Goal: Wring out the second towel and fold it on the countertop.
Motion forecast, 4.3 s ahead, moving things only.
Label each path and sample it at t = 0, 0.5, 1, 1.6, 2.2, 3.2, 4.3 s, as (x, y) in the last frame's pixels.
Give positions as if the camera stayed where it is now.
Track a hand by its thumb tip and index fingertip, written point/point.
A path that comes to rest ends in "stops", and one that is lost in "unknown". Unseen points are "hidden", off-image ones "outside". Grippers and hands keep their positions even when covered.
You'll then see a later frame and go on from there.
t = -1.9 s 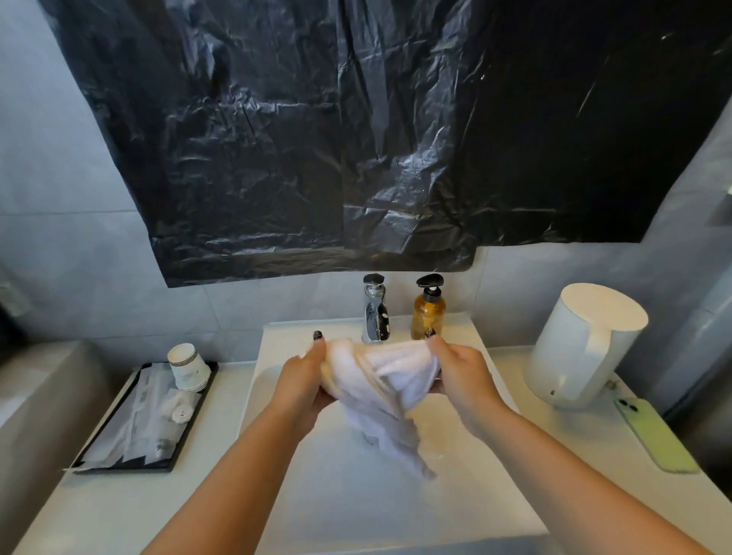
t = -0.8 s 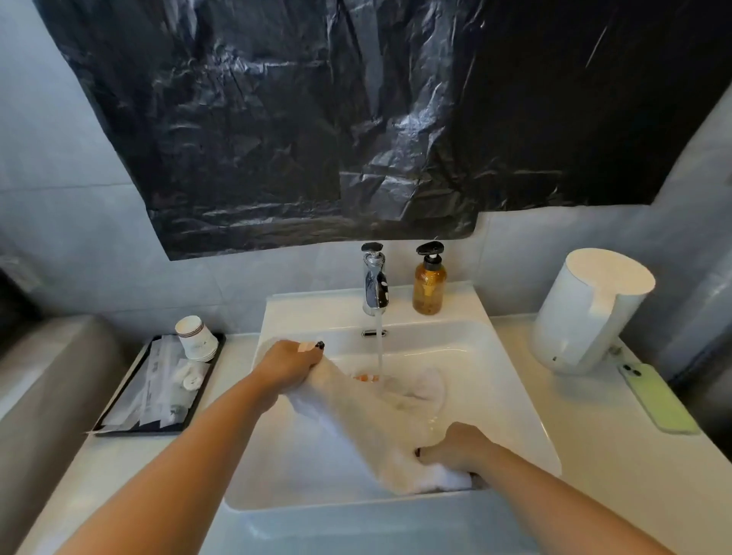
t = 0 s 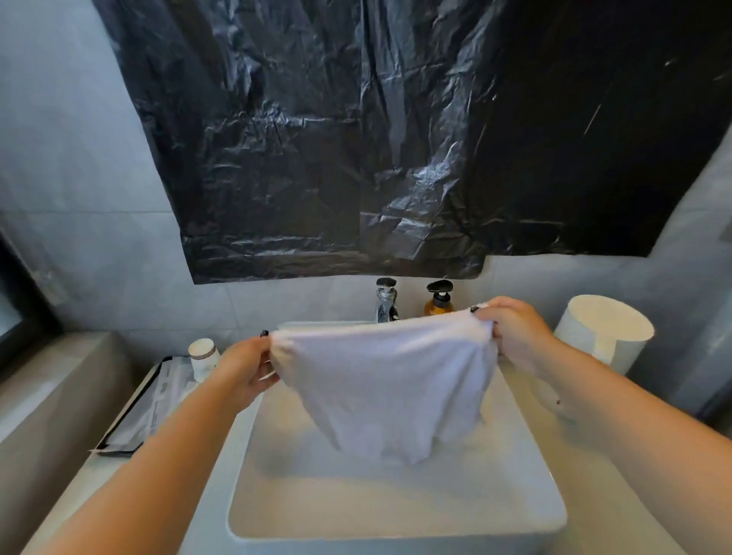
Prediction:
white towel: (385, 381) (388, 367) (397, 370) (398, 323) (396, 357) (387, 448) (384, 438)
left hand: (274, 343)/(281, 341) (289, 307)/(279, 313) (289, 304)/(295, 305) (275, 297)/(279, 287) (281, 276)/(282, 280) (296, 395)/(291, 384) (372, 435)/(367, 407)
right hand: (476, 321)/(483, 320) (506, 266)/(501, 265) (501, 293)/(512, 296) (504, 244)/(518, 242) (496, 266)/(516, 267) (476, 403)/(481, 384) (394, 442)/(401, 419)

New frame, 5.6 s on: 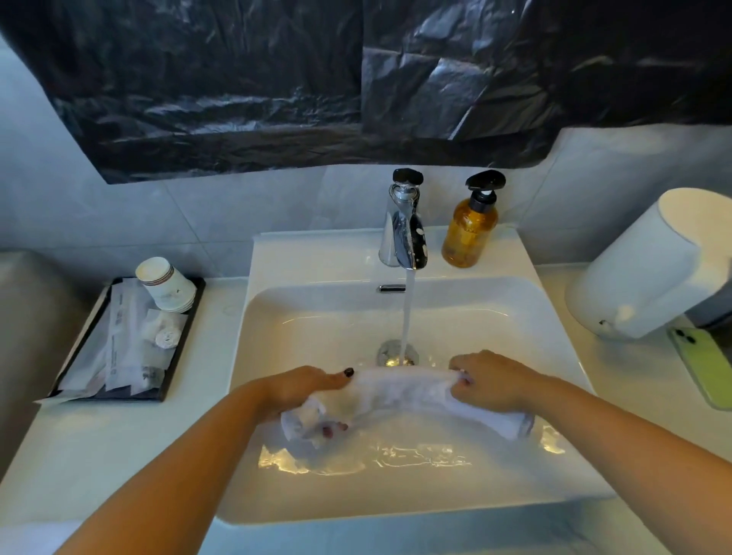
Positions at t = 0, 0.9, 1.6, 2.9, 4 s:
white towel: (403, 392) (401, 379) (406, 362) (364, 386) (382, 357)
left hand: (353, 377)/(343, 401) (395, 386)/(382, 374) (378, 340)/(375, 372) (422, 410)/(412, 335) (412, 325)/(415, 321)
right hand: (452, 383)/(455, 383) (417, 377)/(428, 362) (424, 363)/(421, 390) (448, 365)/(464, 362) (453, 198)/(445, 198)

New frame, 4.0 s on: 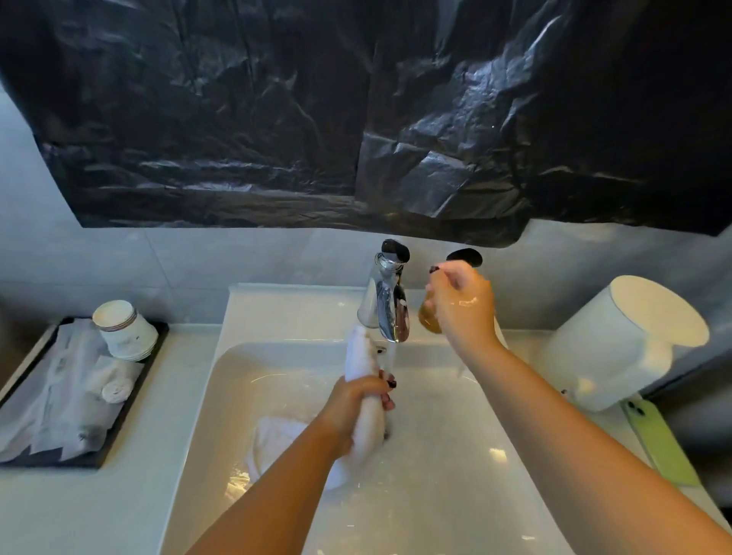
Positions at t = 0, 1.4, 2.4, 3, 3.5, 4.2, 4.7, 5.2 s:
white towel: (357, 429) (355, 461) (390, 482) (358, 392) (406, 362) (443, 399) (449, 351) (458, 340)
left hand: (390, 395)/(393, 390) (394, 465)/(415, 459) (391, 466)/(406, 412) (370, 363)/(361, 356) (429, 342)/(436, 308) (478, 375)/(506, 368) (446, 420)/(439, 352) (425, 416)/(417, 388)
right hand: (435, 273)/(427, 272) (412, 386)/(387, 380) (393, 522)/(408, 523) (315, 508)/(380, 413) (379, 377)/(384, 366) (411, 425)/(411, 415) (416, 367)/(405, 352) (400, 334)/(419, 324)

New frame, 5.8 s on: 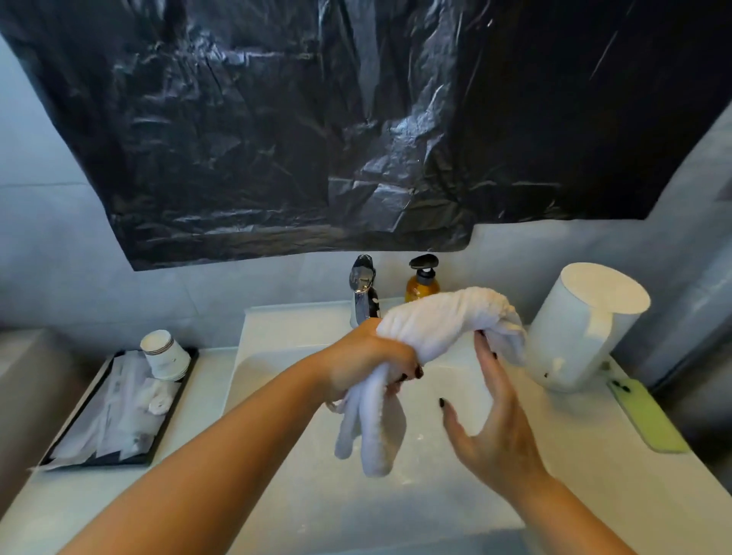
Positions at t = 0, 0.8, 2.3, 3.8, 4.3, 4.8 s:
white towel: (412, 338) (389, 368) (414, 432) hidden hidden (396, 363)
left hand: (414, 377)/(419, 358) (403, 381)/(394, 375) (347, 386)/(365, 350) unknown
right hand: (443, 396)/(473, 338) (442, 350)/(427, 326) (389, 445)/(392, 436) unknown

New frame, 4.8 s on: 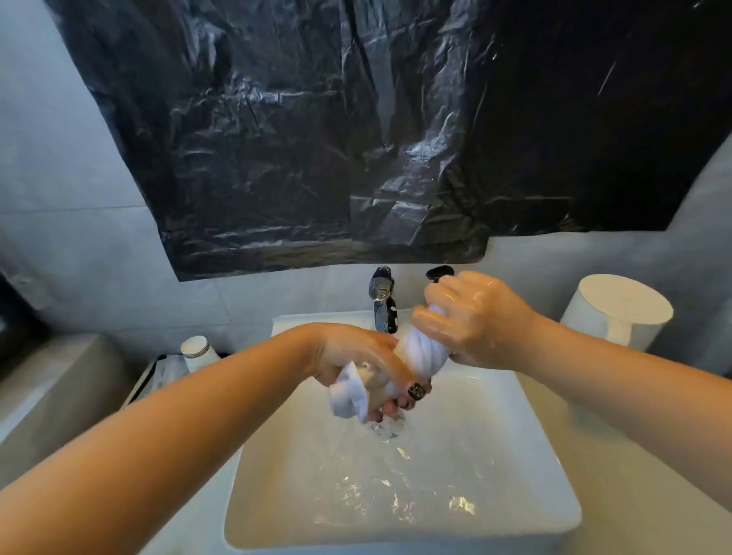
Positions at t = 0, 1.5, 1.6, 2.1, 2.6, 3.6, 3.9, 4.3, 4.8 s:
white towel: (409, 360) (462, 444) (464, 441) (476, 444) (483, 471) (489, 482) (510, 476) (517, 445) (415, 456)
left hand: (405, 399)/(409, 398) (401, 461)/(399, 416) (407, 458)/(400, 416) (385, 391)/(391, 391) (374, 285)/(386, 296) (381, 265)/(382, 287) (381, 290)/(374, 307) (387, 431)/(358, 403) (396, 391)/(423, 390)
right hand: (430, 315)/(425, 309) (461, 440)/(465, 430) (464, 439)/(470, 429) (476, 445)/(476, 433) (485, 478)/(483, 451) (492, 491)/(493, 467) (509, 482)/(511, 467) (490, 444)/(502, 435) (424, 419)/(408, 417)

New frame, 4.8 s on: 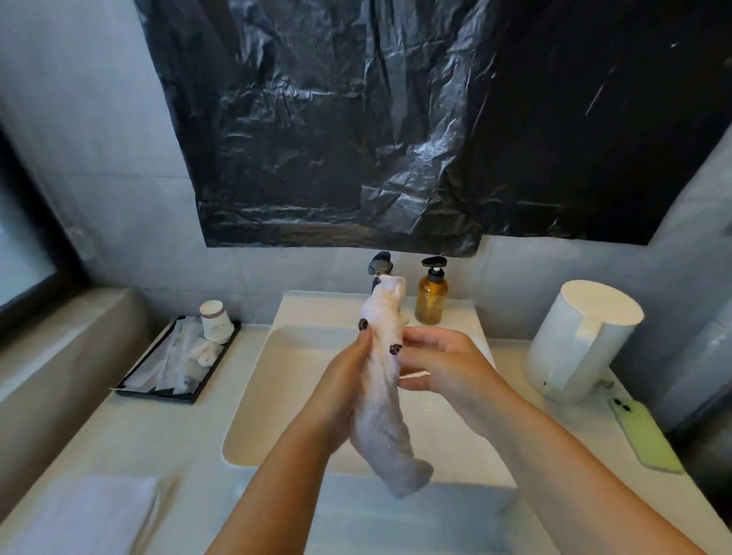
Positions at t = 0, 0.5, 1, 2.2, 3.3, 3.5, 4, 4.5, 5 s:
white towel: (383, 383) (346, 307) (308, 234) (343, 299) (351, 227) (335, 247) (327, 253) (401, 261) (373, 305)
left hand: (374, 330)/(399, 341) (354, 301)/(322, 251) (264, 161)/(284, 151) (299, 155)/(302, 188) outside (329, 43)/outside (215, 41)/outside (241, 179)/(309, 195) (352, 315)/(372, 316)
right hand: (394, 353)/(381, 350) (370, 298)/(378, 278) (315, 154)/(313, 145) (424, 225)/(408, 268) (375, 276)/(358, 292) (330, 279)/(310, 298) (388, 217)/(409, 204) (418, 90)/(420, 100) (436, 177)/(420, 165)

